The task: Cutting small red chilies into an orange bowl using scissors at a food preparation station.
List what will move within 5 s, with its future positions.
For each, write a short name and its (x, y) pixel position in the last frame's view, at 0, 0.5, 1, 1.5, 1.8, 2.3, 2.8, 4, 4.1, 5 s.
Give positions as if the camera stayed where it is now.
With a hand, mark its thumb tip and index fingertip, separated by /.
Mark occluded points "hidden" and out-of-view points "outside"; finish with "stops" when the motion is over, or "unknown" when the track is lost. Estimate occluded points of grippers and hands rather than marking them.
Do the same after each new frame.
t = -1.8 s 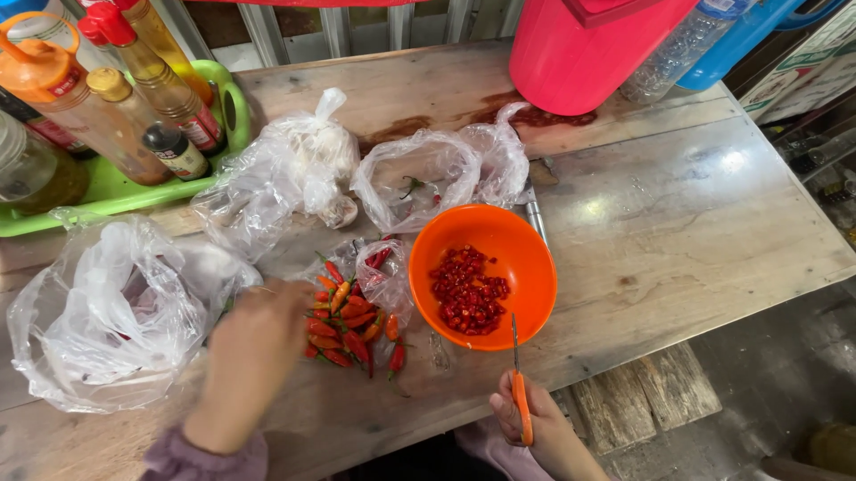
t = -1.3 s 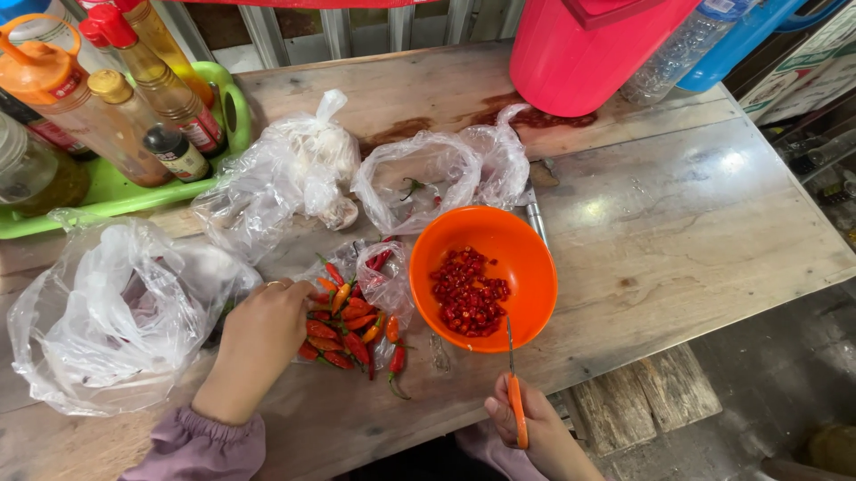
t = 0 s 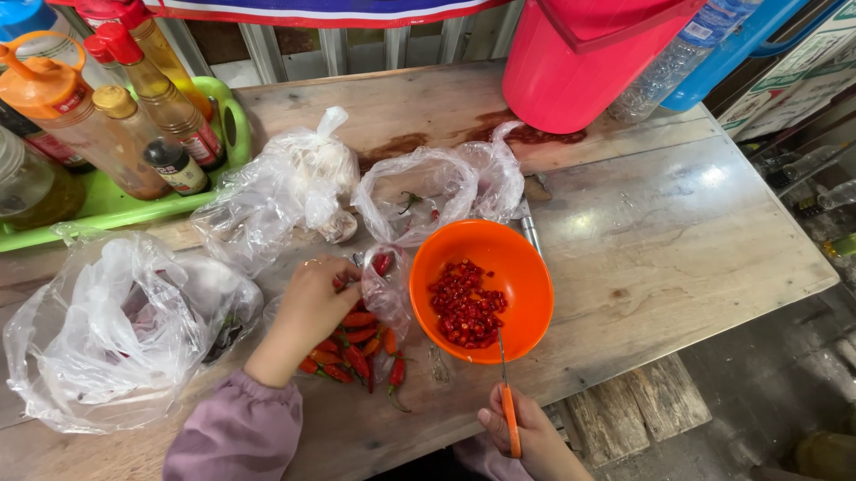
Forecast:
orange-handled scissors: (507, 398) (505, 397) (507, 403) (502, 391) (498, 381) stops
long red chilies: (342, 281) (351, 284) (427, 305) (472, 332) (468, 331) (468, 333) (468, 338) (470, 341) (472, 340) (465, 332)
left hand: (358, 286)/(362, 283) (357, 283)/(352, 283) (403, 325)/(415, 310) (451, 345)/(449, 335) (446, 344)/(442, 343) (450, 346)/(446, 344) (443, 355)/(444, 359) (432, 355)/(453, 348) (441, 350)/(454, 347) (444, 332)/(443, 324)
right hand: (478, 412)/(505, 418) (474, 412)/(502, 418) (479, 425)/(497, 418) (470, 400)/(498, 407) (469, 384)/(497, 400) (468, 393)/(492, 407) (469, 395)/(491, 411) (478, 404)/(488, 417) (475, 401)/(489, 417) (471, 394)/(492, 413)

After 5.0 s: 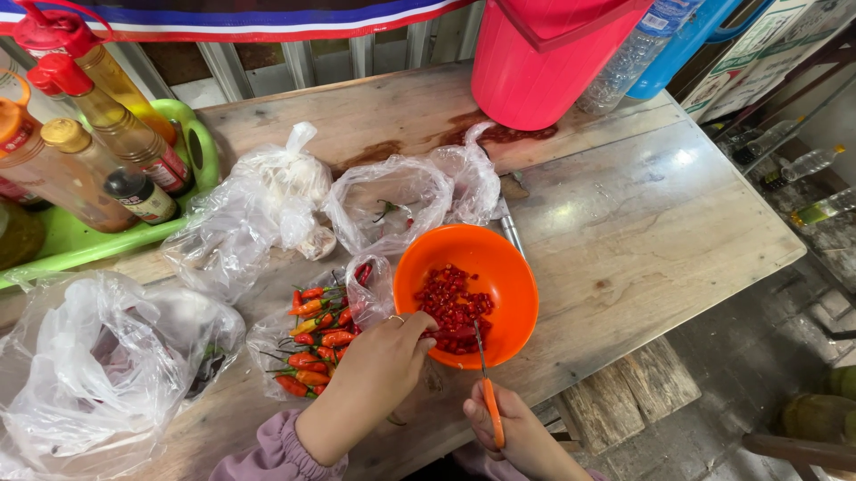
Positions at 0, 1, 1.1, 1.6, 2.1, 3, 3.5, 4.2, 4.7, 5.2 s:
left hand: (431, 340)/(430, 332) (443, 350)/(435, 349) (446, 352)/(445, 341) (449, 355)/(442, 348) (435, 345)/(437, 325) (439, 347)/(438, 334) (443, 345)/(446, 323) (440, 342)/(443, 327) (446, 351)/(451, 342) (443, 345)/(448, 337)
right hand: (464, 400)/(486, 416) (466, 405)/(477, 417) (465, 399)/(481, 415) (467, 405)/(481, 418) (459, 404)/(483, 419) (468, 415)/(480, 424) (464, 407)/(485, 418) (463, 404)/(484, 419) (478, 411)/(481, 419) (462, 406)/(484, 420)

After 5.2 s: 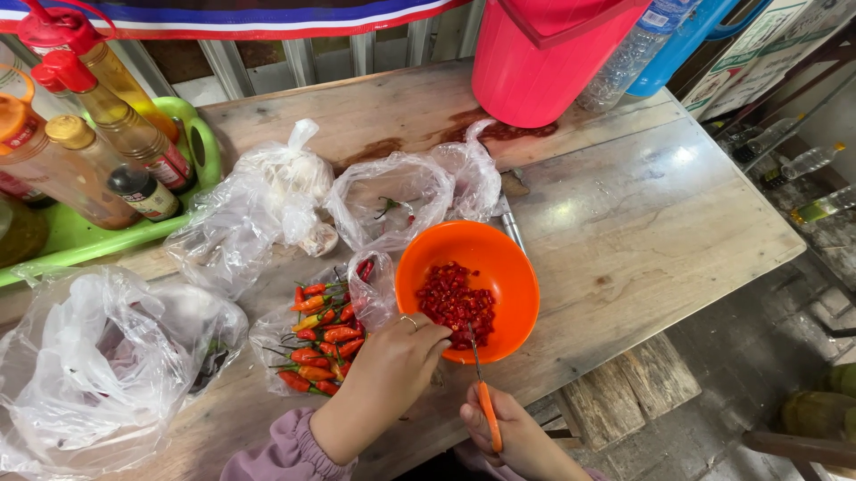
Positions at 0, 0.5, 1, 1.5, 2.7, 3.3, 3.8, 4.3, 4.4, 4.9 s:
orange-handled scissors: (483, 391) (480, 394) (478, 393) (483, 396) (495, 388) (515, 389) (509, 392) stops
long red chilies: (457, 339) (460, 340) (454, 338) (460, 340) (414, 294) hidden hidden hidden hidden hidden
left hand: (443, 342)/(448, 334) (448, 347)/(453, 340) (444, 337)/(436, 344) (455, 345)/(449, 350) (409, 302)/(406, 298) (311, 251)/(322, 238) (290, 330)/(301, 319) (345, 325)/(345, 336) (350, 324)/(339, 340) (328, 297)/(327, 302)
right hand: (462, 403)/(484, 417) (460, 405)/(477, 421) (462, 407)/(478, 421) (468, 411)/(477, 421) (477, 401)/(489, 414) (493, 401)/(508, 411) (487, 406)/(505, 418) stops

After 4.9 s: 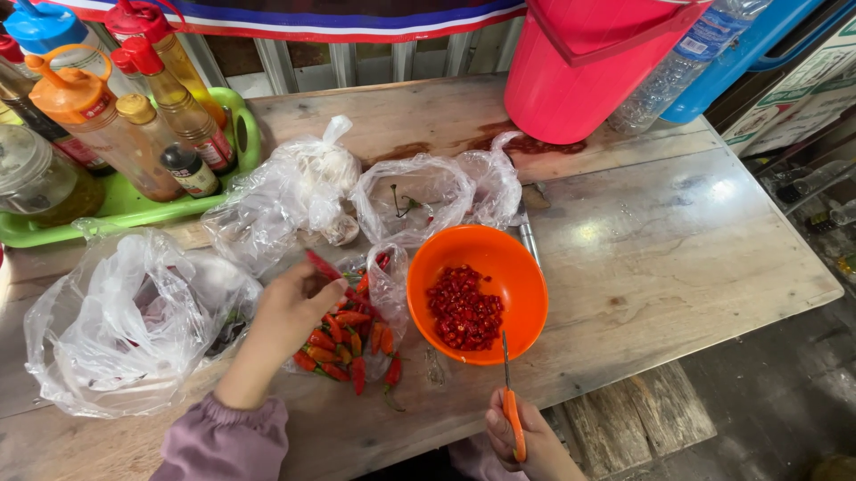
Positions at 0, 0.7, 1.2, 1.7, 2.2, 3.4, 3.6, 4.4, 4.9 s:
orange-handled scissors: (508, 400) (489, 405) (495, 394) stops
long red chilies with stems: (329, 271) (405, 344) (418, 344) (425, 343) (429, 344) (434, 334) (440, 341) (439, 341) (445, 344)
left hand: (344, 284)/(342, 289) (398, 352)/(393, 342) (417, 351)/(415, 346) (428, 349)/(425, 341) (434, 348)/(431, 341) (445, 336)/(444, 331) (457, 345)/(454, 338) (449, 336)/(445, 337) (458, 345)/(457, 342)
right hand: (486, 412)/(503, 424) (467, 434)/(485, 425) (472, 407)/(491, 418) (475, 404)/(492, 416) (467, 402)/(488, 417) (474, 410)/(486, 421) (470, 409)/(486, 421) (464, 406)/(486, 419) (476, 408)/(489, 419)

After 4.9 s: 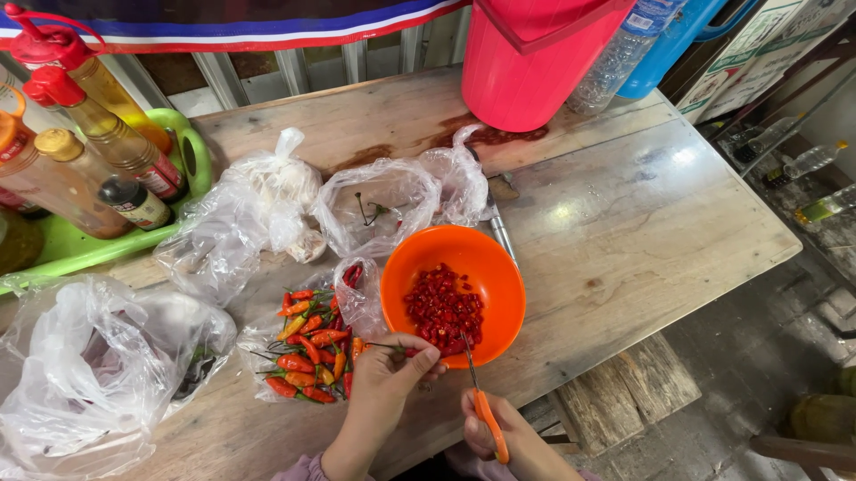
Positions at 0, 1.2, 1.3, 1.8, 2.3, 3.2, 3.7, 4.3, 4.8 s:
long red chilies with stems: (424, 353) (431, 345) (431, 343) (421, 330) (429, 334) (425, 327) (437, 338) (442, 342) (438, 335)
left hand: (436, 352)/(436, 350) (451, 348)/(449, 347) (451, 345)/(450, 341) (431, 332)/(428, 325) (437, 336)/(438, 331) (426, 329)/(426, 324) (442, 343)/(444, 334) (442, 342)/(437, 341) (439, 344)/(440, 332)

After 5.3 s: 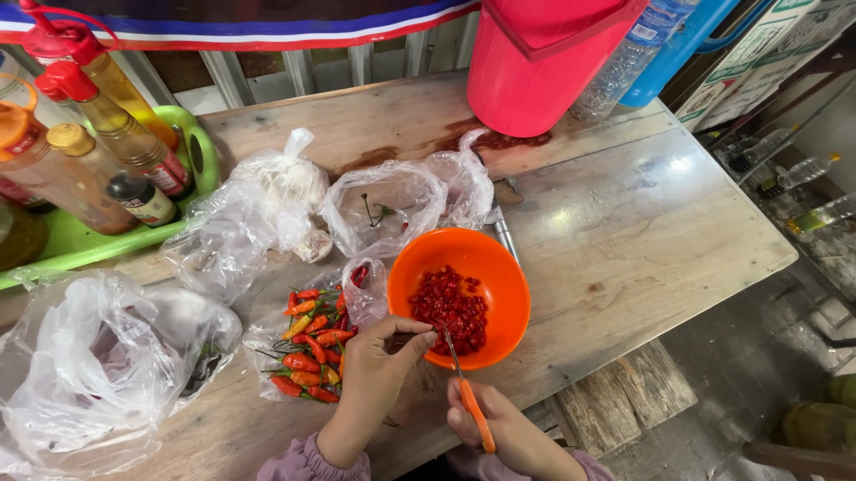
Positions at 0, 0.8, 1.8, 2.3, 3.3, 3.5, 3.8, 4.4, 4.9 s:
orange-handled scissors: (464, 389) (399, 250) (480, 378) (497, 385) (496, 395) (498, 397) (501, 398) (491, 410) (488, 404)
long red chilies with stems: (435, 331) (368, 212) (455, 316) hidden hidden hidden hidden hidden hidden
curved red chili: hidden hidden hidden hidden hidden hidden (345, 281) (399, 335) (444, 341)
left hand: (434, 335)/(433, 331) (360, 211)/(365, 210) (453, 325)/(448, 309) (406, 278)/(418, 267) (342, 336)/(339, 338) (346, 335)/(345, 336) (358, 307)/(343, 310) (360, 346)/(369, 343) (402, 352)/(421, 343)
right hand: (445, 411)/(463, 413) (373, 256)/(401, 272) (461, 393)/(473, 404) (479, 396)/(489, 410) (477, 413)/(489, 422) (477, 416)/(493, 425) (480, 416)/(497, 425) (468, 443)/(484, 431) (460, 421)/(490, 427)

